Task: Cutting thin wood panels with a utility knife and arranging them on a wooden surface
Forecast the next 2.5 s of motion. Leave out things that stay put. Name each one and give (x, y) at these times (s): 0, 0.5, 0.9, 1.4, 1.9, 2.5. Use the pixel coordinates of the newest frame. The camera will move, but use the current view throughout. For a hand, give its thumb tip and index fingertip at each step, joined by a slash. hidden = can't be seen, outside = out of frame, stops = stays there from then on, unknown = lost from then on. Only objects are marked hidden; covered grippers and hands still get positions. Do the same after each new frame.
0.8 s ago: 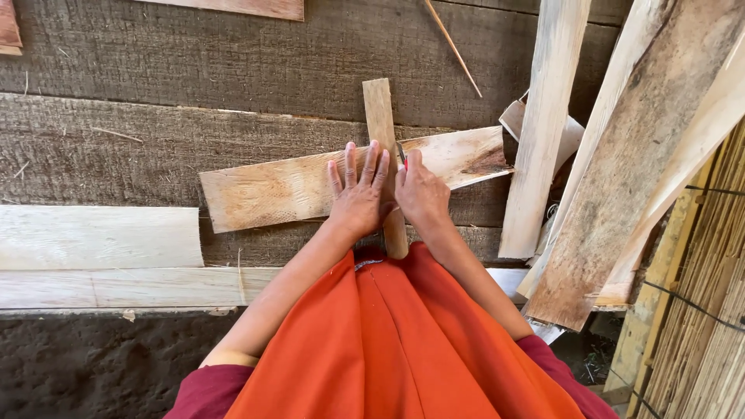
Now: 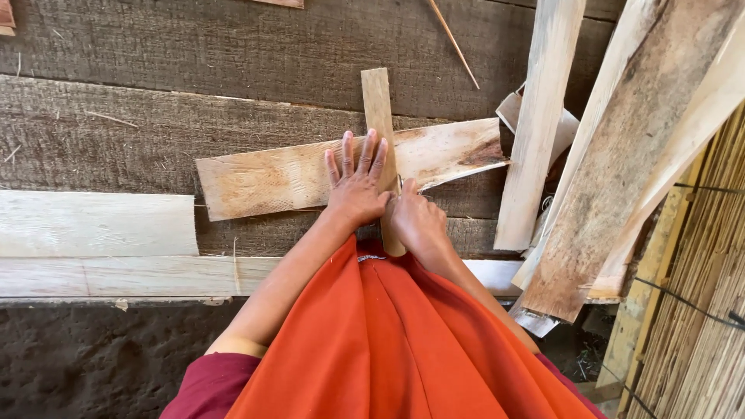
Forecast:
red utility knife: (400, 187) (411, 205) (399, 148) (396, 163) (404, 182) (404, 193)
right hand: (399, 201)/(405, 200) (410, 217)/(417, 219) (396, 156)/(404, 157) (396, 176)/(400, 175) (401, 195)/(404, 195) (382, 217)/(407, 199)

